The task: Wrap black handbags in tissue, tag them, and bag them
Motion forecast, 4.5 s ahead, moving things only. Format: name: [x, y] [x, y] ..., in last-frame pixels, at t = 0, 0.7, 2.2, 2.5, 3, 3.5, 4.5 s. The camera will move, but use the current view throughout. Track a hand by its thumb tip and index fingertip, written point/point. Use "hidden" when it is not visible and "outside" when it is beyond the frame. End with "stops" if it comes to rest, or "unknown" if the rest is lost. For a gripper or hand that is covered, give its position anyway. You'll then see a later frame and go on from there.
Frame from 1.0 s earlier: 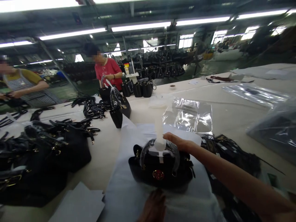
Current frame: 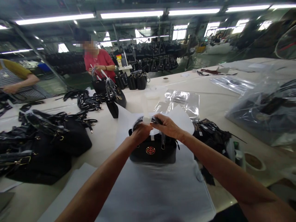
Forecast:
white tissue sheet: [153, 166] [154, 172] [156, 173] [154, 175] [156, 172] [155, 170] [144, 149]
left hand: [151, 127]/[152, 130] [149, 151]/[152, 150] [149, 152]/[151, 149] [149, 152]/[151, 149] [149, 152]/[151, 149] [149, 151]/[151, 150] [152, 153]/[156, 147]
right hand: [151, 125]/[153, 124] [173, 143]/[172, 133] unknown

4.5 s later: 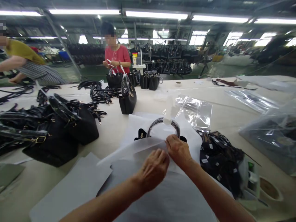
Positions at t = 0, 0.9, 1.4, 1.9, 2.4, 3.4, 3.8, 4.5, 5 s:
white tissue sheet: [155, 151] [160, 146] [158, 150] [156, 154] [154, 154] [145, 150] [146, 150] [159, 154] [160, 154]
left hand: [164, 158]/[168, 152] [166, 143]/[169, 139] [157, 152]/[163, 148] [152, 159]/[157, 157] [154, 160]/[163, 154] [154, 165]/[163, 157] [155, 163]/[163, 156] [153, 163]/[160, 156] [153, 163]/[159, 157]
right hand: [167, 140]/[166, 143] [157, 136]/[158, 136] [160, 147]/[157, 146] [159, 154]/[157, 155] [159, 167]/[155, 156] [263, 189]/[263, 195] [261, 212]/[256, 213] [164, 175]/[163, 177] [159, 151]/[158, 159]

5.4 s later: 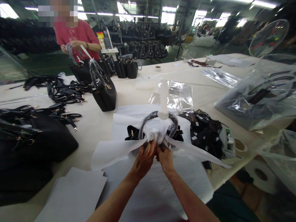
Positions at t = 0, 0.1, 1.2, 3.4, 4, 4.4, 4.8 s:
black hang tag with string: hidden hidden hidden hidden [232, 119] [250, 110] [219, 128]
left hand: [151, 154]/[155, 144] [151, 154]/[155, 144] [159, 138]/[156, 124] unknown
right hand: [155, 145]/[155, 152] [155, 148]/[155, 152] [155, 162]/[154, 167] [216, 134]/[209, 129] [231, 122]/[233, 118] [265, 120]/[246, 123] [238, 144]/[219, 148]

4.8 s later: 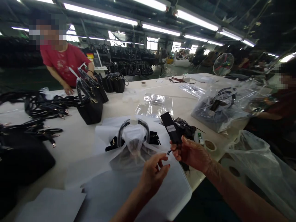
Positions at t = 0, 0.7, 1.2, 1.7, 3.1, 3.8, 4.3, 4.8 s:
black hang tag with string: [171, 128] [156, 136] [145, 144] [134, 149] hidden hidden [140, 185] hidden
left hand: [167, 166]/[167, 156] [151, 173]/[155, 170] [136, 185]/[143, 186] [128, 190]/[132, 192] unknown
right hand: [181, 138]/[173, 143] [164, 146]/[155, 152] [152, 156]/[144, 161] [138, 163]/[131, 168] unknown

